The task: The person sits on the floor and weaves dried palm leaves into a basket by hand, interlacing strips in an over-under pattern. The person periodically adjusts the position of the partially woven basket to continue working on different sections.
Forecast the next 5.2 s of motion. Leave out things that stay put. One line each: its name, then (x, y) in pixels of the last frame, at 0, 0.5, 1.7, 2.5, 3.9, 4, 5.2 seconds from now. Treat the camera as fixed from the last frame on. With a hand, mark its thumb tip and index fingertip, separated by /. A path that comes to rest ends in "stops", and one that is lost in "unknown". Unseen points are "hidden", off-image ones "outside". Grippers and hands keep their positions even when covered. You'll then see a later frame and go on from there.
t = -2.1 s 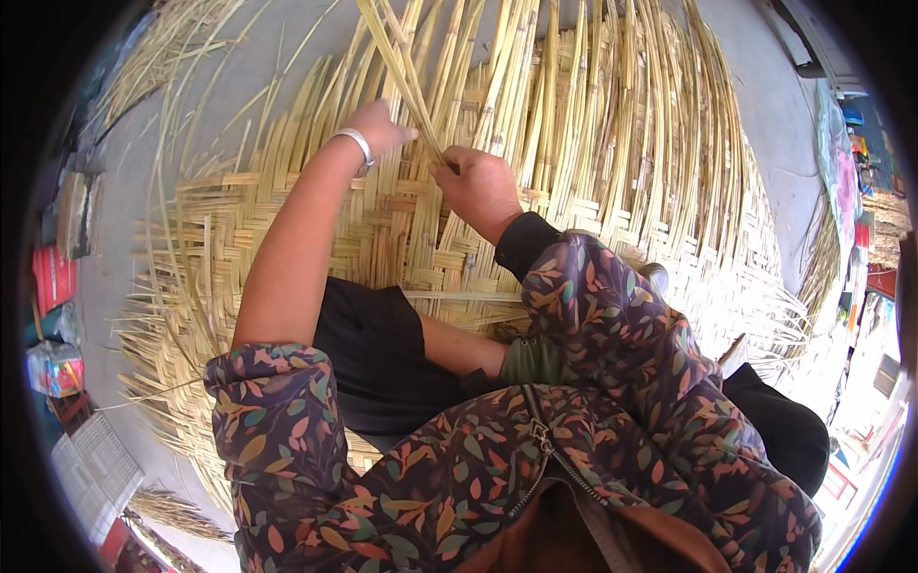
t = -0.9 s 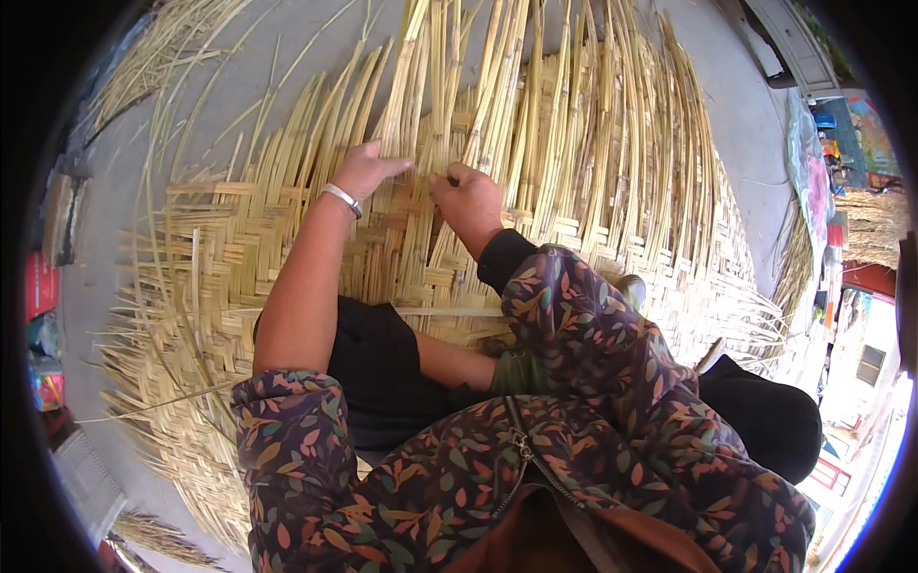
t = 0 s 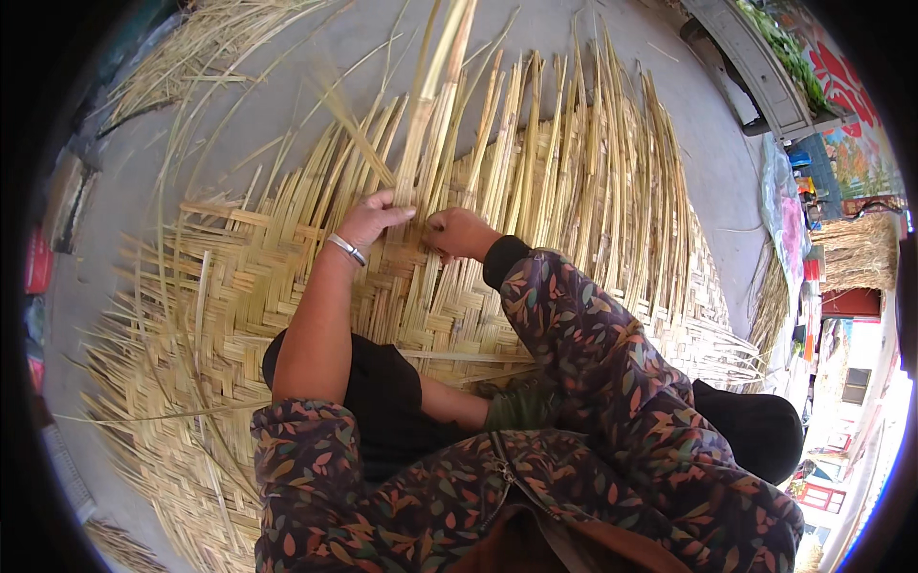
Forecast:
flat dried palm strip with split ends: (367, 149) (307, 193) (280, 214) (279, 213) (223, 231) (221, 232) (348, 155)
left hand: (407, 209)/(409, 196) (367, 210)/(370, 204) (362, 225)/(357, 223) (362, 222)/(350, 225) (312, 231)/(306, 226) (312, 231)/(306, 227) (341, 187)/(341, 178)
right hand: (426, 237)/(438, 245) (430, 241)/(435, 247) (422, 284)/(426, 251) (420, 285)/(424, 249) (354, 244)/(361, 236) (353, 244)/(360, 236) (367, 224)/(375, 227)

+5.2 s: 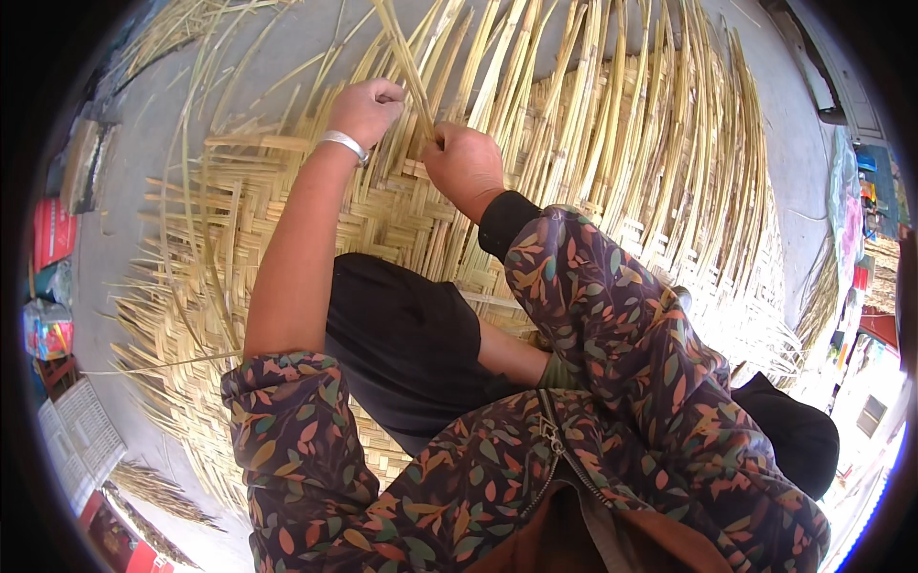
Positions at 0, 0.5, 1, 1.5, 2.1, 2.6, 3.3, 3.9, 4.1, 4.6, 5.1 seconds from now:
flat dried palm strip with split ends: (407, 69) (434, 69) (435, 70) (440, 71) (440, 76) (440, 75) (438, 75) (436, 79) (437, 79) (451, 72) (468, 72)
left hand: (399, 104)/(398, 94) (423, 97)/(411, 97) (401, 99)/(386, 104) (403, 101)/(393, 108) (394, 129)/(387, 129) (391, 132)/(386, 134) (397, 137)/(376, 139) (388, 137)/(373, 134) (394, 133)/(380, 130) (438, 108)/(405, 88) (433, 95)/(410, 88)

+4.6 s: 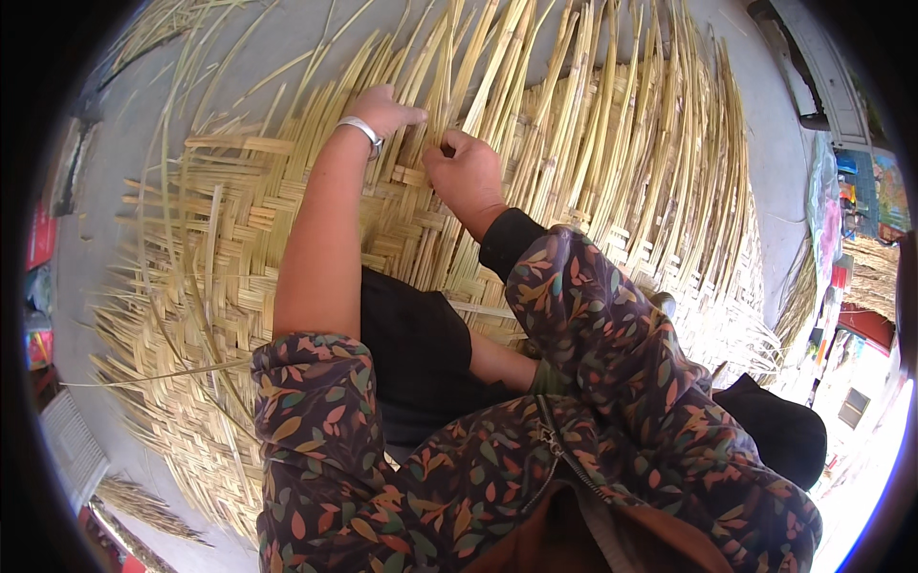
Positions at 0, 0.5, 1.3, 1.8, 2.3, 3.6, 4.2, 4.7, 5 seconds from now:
flat dried palm strip with split ends: (443, 74) (461, 73) (313, 61) (280, 127) (276, 124) (255, 142) (240, 136) (294, 76) (324, 61)
left hand: (426, 112)/(392, 90) (423, 99)/(397, 90) (376, 88)/(380, 76) (325, 135)/(326, 122) (317, 116)/(316, 117) (276, 129)/(282, 129) (265, 130)/(276, 127) (302, 105)/(315, 97) (337, 114)/(334, 115)
right hand: (431, 150)/(440, 160) (430, 151)/(437, 160) (415, 155)/(430, 152) (420, 158)/(421, 156) (420, 156)/(420, 157) (410, 129)/(411, 127) (332, 154)/(346, 147) (346, 143)/(354, 138) (349, 134)/(361, 131)

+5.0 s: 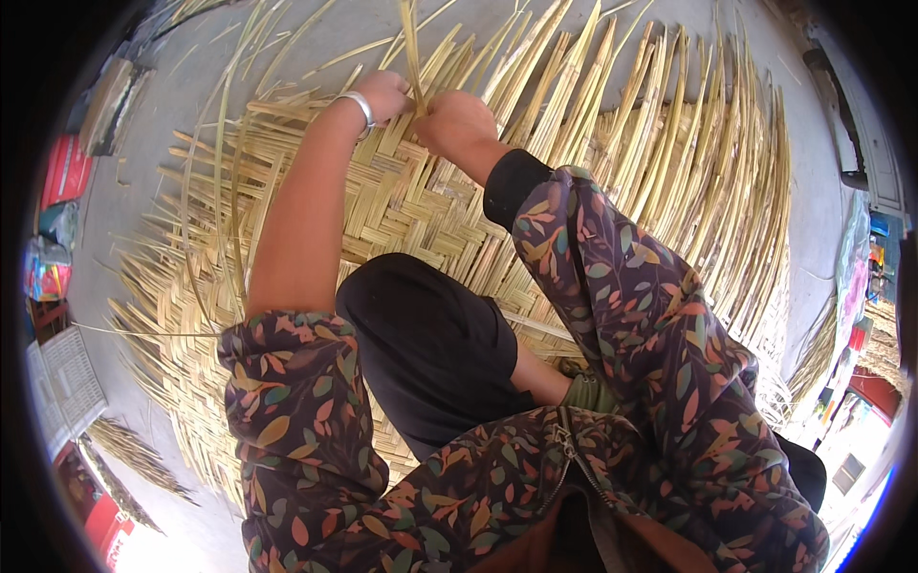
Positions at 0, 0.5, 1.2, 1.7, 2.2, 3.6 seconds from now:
flat dried palm strip with split ends: (412, 50) (441, 54) (327, 71) (301, 85) (283, 103) (296, 125)
left hand: (410, 105)/(406, 105) (420, 110)/(419, 111) (389, 96)/(397, 86) (376, 115)/(375, 110) (366, 126)/(364, 120) (261, 373)/(260, 370)
right hand: (423, 128)/(434, 127) (429, 120)/(440, 125) (424, 132)/(430, 128) (430, 144)/(432, 140) (428, 142)/(431, 139) (559, 323)/(551, 303)

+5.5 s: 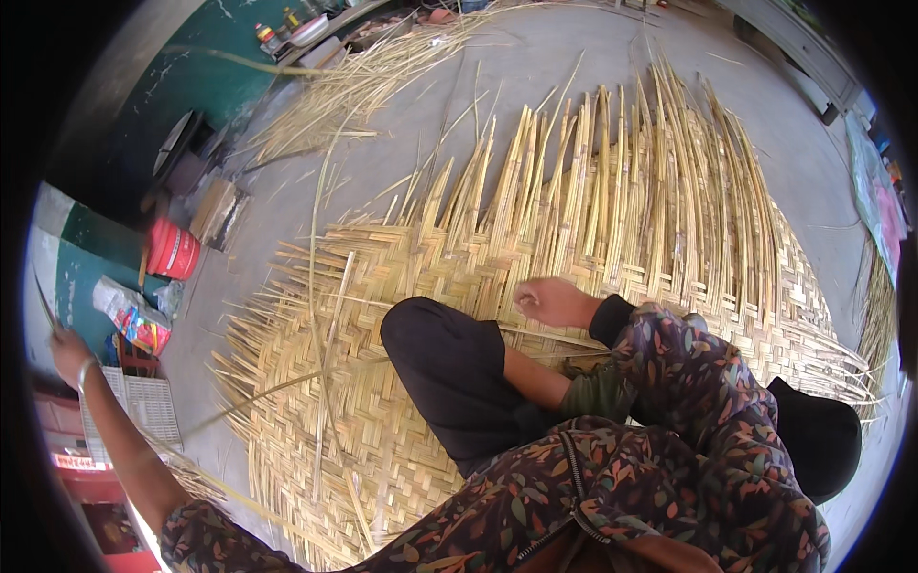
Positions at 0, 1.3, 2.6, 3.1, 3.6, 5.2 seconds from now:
long dried palm strip: (52, 315) (471, 308) (605, 194) (596, 242) (586, 243) (722, 245)
left hand: (60, 324)/(56, 328) (115, 479)/(127, 471) (610, 186)/(610, 188) (624, 246)/(625, 247) (573, 210)/(574, 212) (524, 215)/(521, 216)
right hand: (520, 306)/(522, 302) (617, 72)/(609, 76) (879, 342)/(879, 338) (736, 294)/(738, 285) (715, 302)/(721, 315) (728, 283)/(727, 277)

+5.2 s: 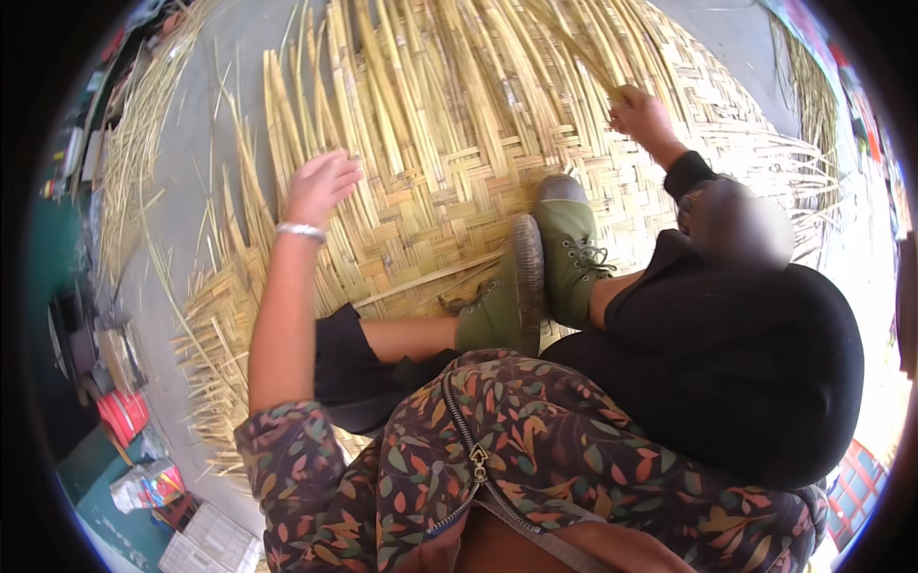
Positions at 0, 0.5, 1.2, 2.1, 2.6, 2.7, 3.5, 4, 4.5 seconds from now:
long dried palm strip: (591, 63) (580, 80) (565, 79) (539, 71) (502, 65) (512, 64) (501, 68) (494, 67) (496, 62)
left hand: (315, 167)/(320, 164) (444, 108)/(412, 108) (420, 117)/(411, 118) (445, 109)/(416, 119) (452, 106)/(434, 113) (451, 110)/(430, 115) (452, 103)/(445, 105) (464, 103)/(452, 96) (449, 95)/(454, 99)
right hand: (617, 105)/(613, 99) (579, 87)/(572, 92) (574, 99)/(568, 104) (549, 85)/(544, 91) (519, 86)/(512, 85) (513, 89)/(509, 87) (519, 105)/(515, 106) (517, 106)/(510, 103) (512, 83)/(513, 93)

